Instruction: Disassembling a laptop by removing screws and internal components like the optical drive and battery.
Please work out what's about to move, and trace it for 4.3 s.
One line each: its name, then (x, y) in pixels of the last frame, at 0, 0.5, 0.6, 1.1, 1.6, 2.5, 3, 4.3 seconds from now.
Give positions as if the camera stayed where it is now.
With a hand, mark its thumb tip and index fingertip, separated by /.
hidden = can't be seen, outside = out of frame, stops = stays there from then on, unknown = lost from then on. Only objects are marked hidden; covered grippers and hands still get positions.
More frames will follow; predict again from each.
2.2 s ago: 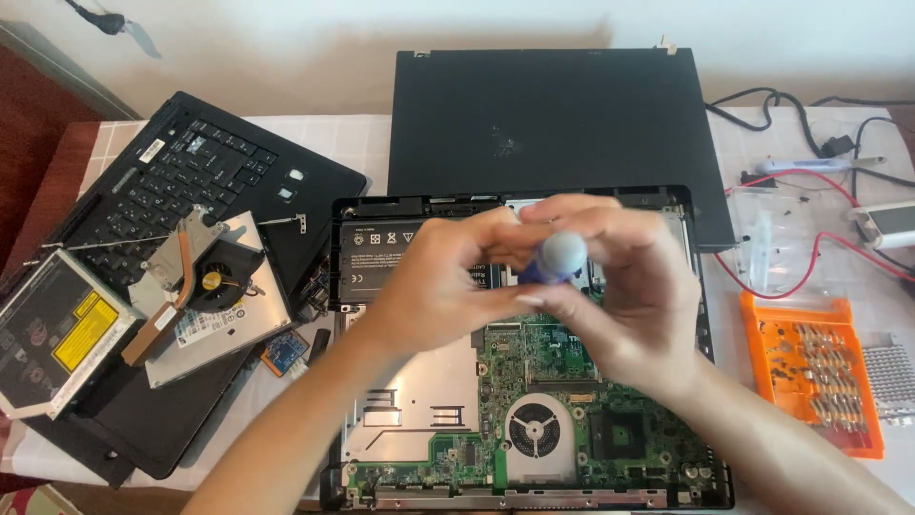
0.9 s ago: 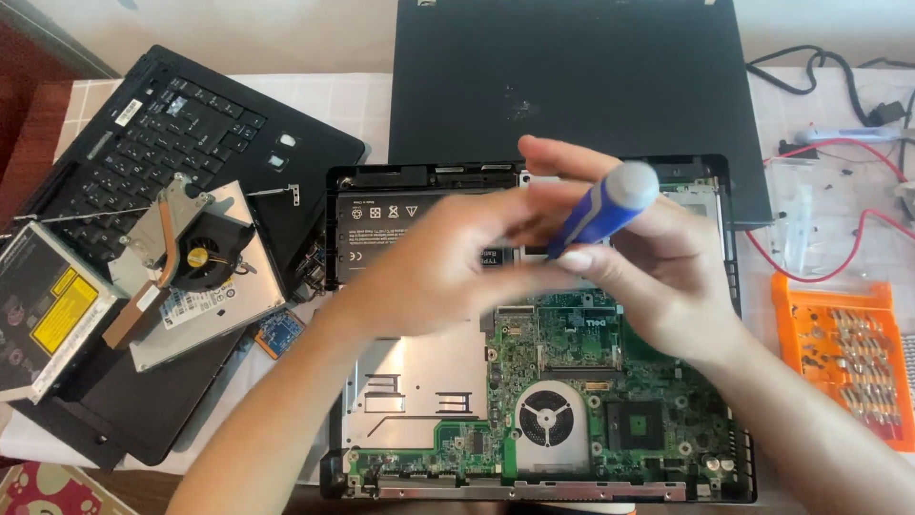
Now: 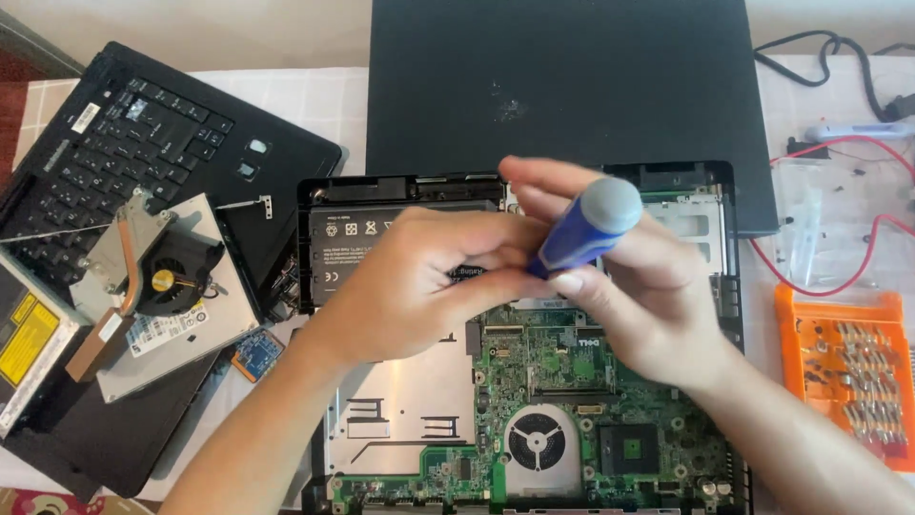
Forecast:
blue and gray screwdriver: (575, 237) (575, 254) (611, 267) (585, 244) (565, 265) (612, 252) (599, 227) (483, 118)
left hand: (538, 292)/(558, 269) (540, 293)/(533, 259) (543, 304)/(535, 268) (555, 301)/(548, 221) (525, 307)/(514, 303) (523, 301)/(540, 290) (516, 287)/(537, 276) (492, 190)/(507, 167)
right hand: (555, 280)/(524, 206) (533, 316)/(521, 197) (530, 315)/(520, 225) (524, 319)/(535, 275) (533, 327)/(513, 203) (525, 311)/(514, 219) (527, 292)/(520, 186) (592, 180)/(577, 142)

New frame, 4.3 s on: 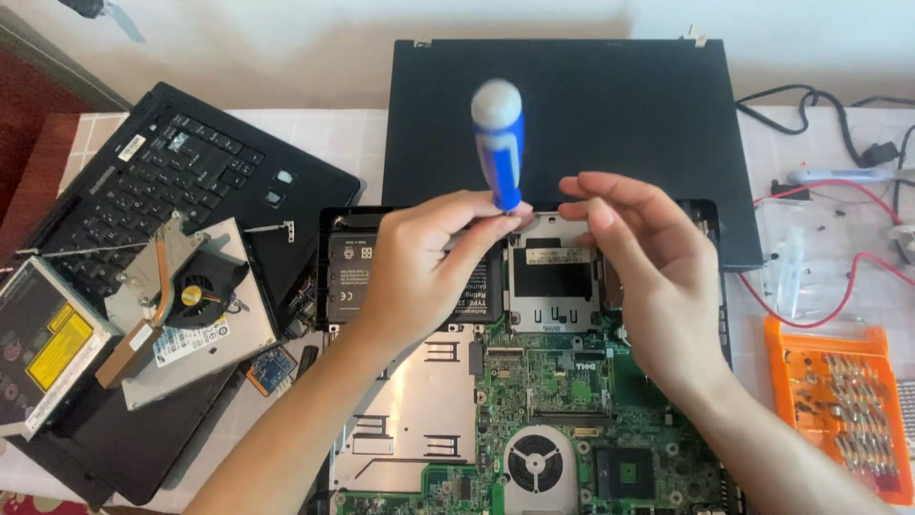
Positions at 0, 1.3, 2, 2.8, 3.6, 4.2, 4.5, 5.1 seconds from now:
blue and gray screwdriver: (502, 160) (533, 235) (533, 199) (575, 144) (560, 156) (597, 167) (588, 150) (575, 166)
left hand: (507, 223)/(521, 204) (507, 244)/(519, 220) (504, 248)/(563, 187) (552, 201)/(527, 151) (549, 220)/(574, 124) (524, 210)/(566, 185) (562, 212)/(556, 143) (562, 225)/(552, 188)
right hand: (598, 218)/(586, 183) (521, 294)/(583, 181) (491, 227)/(544, 184) (529, 201)/(552, 89) (528, 199)/(532, 75) (539, 208)/(513, 80) (540, 198)/(568, 99) (553, 217)/(577, 119)

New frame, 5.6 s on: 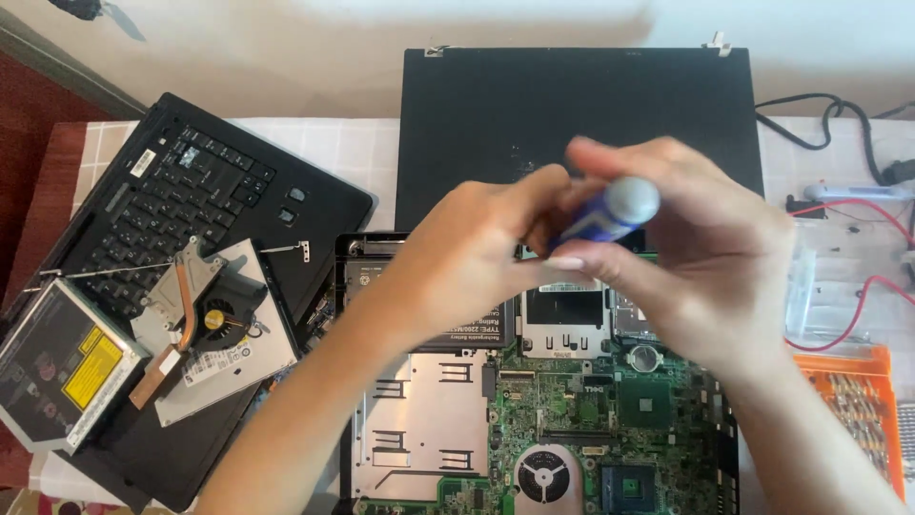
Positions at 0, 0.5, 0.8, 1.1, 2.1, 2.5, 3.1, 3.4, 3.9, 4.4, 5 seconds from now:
blue and gray screwdriver: (598, 219) (596, 219) (587, 218) (608, 229) (593, 216) (614, 224) (858, 172) (800, 177) (848, 155) (771, 190) (725, 207)
left hand: (586, 273)/(582, 210) (548, 264)/(546, 270) (572, 281)/(596, 198) (593, 270)/(584, 211) (558, 275)/(579, 224) (580, 273)/(573, 236) (600, 307)/(600, 232) (587, 320)/(607, 233) (592, 318)/(605, 230) (590, 320)/(608, 234) (608, 285)/(635, 225)
right hand: (561, 264)/(586, 151) (572, 259)/(619, 178) (568, 259)/(582, 152) (556, 274)/(571, 174) (600, 257)/(612, 172) (598, 268)/(606, 169) outside (841, 160)/(865, 90) (907, 128)/outside (760, 184)/(816, 109) (699, 226)/(788, 150)

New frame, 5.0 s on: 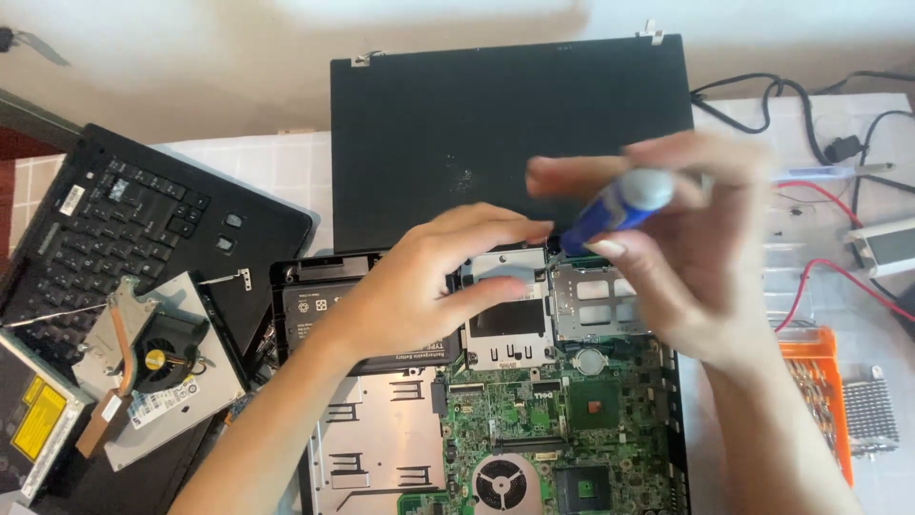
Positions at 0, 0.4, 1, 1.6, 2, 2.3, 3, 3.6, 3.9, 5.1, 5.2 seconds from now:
blue and gray screwdriver: (606, 215) (591, 256) (593, 266) (594, 259) (609, 276) (611, 292) (611, 291) (608, 258) (614, 259) (610, 248) (616, 255)
left hand: (527, 292)/(550, 230) (551, 289)/(577, 254) (578, 305)/(588, 265) (580, 310)/(603, 231) (555, 338)/(580, 301) (550, 319)/(568, 274) (539, 295)/(553, 290) (544, 288)/(534, 287) (539, 287)/(560, 277) (543, 286)/(561, 283) (550, 287)/(556, 286)
right hand: (591, 232)/(649, 158) (606, 302)/(594, 227) (623, 281)/(640, 257) (547, 289)/(547, 248) (542, 298)/(519, 229) (542, 304)/(509, 200) (542, 289)/(537, 166) (541, 294)/(540, 187) (550, 293)/(538, 184) (567, 276)/(543, 197) (557, 283)/(542, 201)

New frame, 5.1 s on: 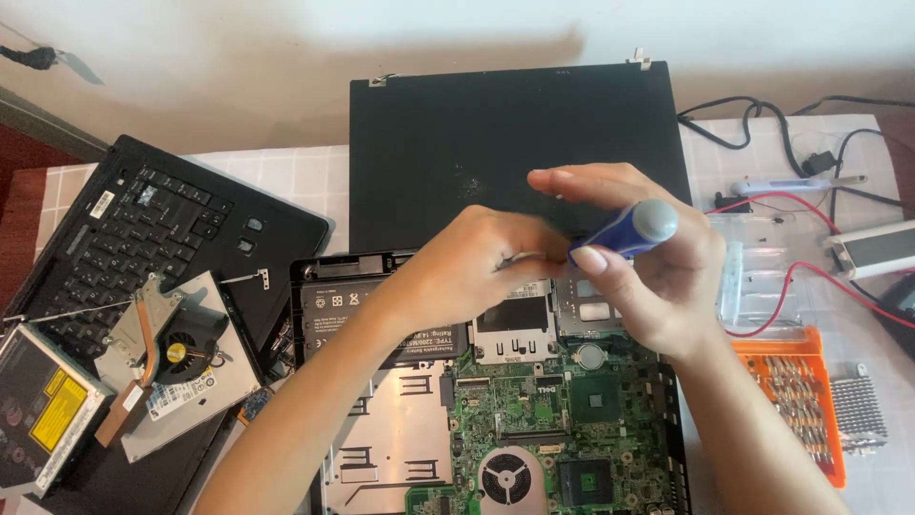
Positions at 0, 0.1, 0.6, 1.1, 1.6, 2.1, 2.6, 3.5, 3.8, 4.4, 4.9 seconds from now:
blue and gray screwdriver: (618, 236) (623, 243) (616, 247) (646, 257) (602, 198) (693, 175) (692, 168) (688, 169) (689, 169) (679, 183) (672, 182)
left hand: (552, 276)/(569, 273) (559, 277)/(565, 275) (572, 286)/(535, 272) (567, 284)/(570, 280) (505, 310)/(510, 264) (500, 332)/(523, 299) (506, 358)/(538, 249) (495, 348)/(539, 247) (499, 354)/(540, 253) (528, 356)/(540, 284) (547, 388)/(532, 275)
right hand: (579, 259)/(557, 185) (569, 267)/(556, 189) (556, 273)/(545, 203) (554, 270)/(544, 203) (585, 225)/(574, 197) (739, 141)/(671, 152) (736, 135)/(671, 151) (735, 136)/(665, 148) (737, 134)/(665, 148) (733, 140)/(665, 146) (720, 140)/(657, 150)

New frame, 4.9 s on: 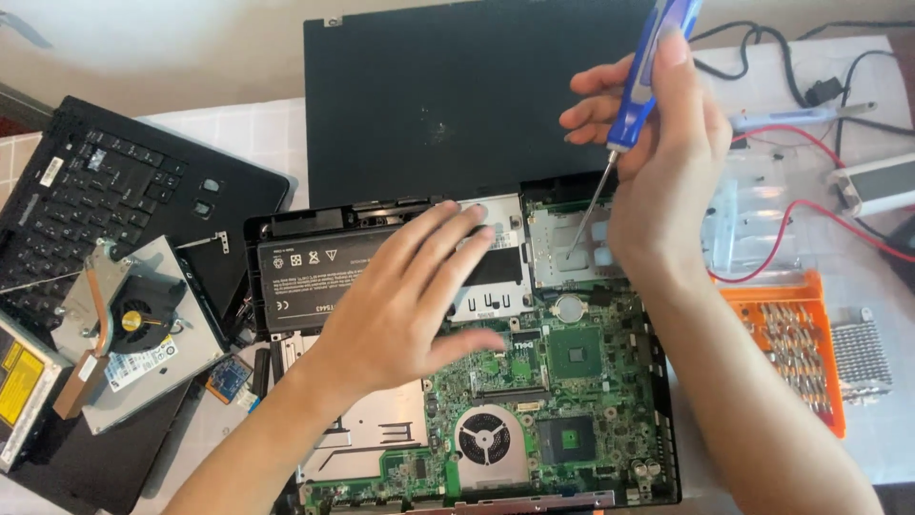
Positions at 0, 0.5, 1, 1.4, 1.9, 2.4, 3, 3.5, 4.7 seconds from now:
blue and gray screwdriver: (633, 112) (630, 104) (628, 104) (580, 87) (554, 95) (597, 98) (590, 144) (586, 190) (526, 226)
silver metal drive caddy with black patch: (486, 259) (480, 258) (481, 259) (487, 261) (415, 279) (390, 273) (381, 265) (375, 289) (437, 288)
left hand: (513, 347)/(490, 227) (494, 322)/(485, 198) (494, 328)/(482, 202) (494, 327)/(486, 204) (425, 353)/(396, 213) (413, 345)/(361, 215) (401, 349)/(356, 196) (365, 288)/(372, 231) (386, 301)/(408, 216)
right hand: (680, 54)/(618, 77) (670, 50)/(606, 80) (673, 56)/(607, 80) (599, 76)/(562, 135) (563, 95)/(542, 142) (577, 88)/(563, 124) (632, 122)/(570, 105) (534, 175)/(534, 174) (477, 236)/(470, 211)

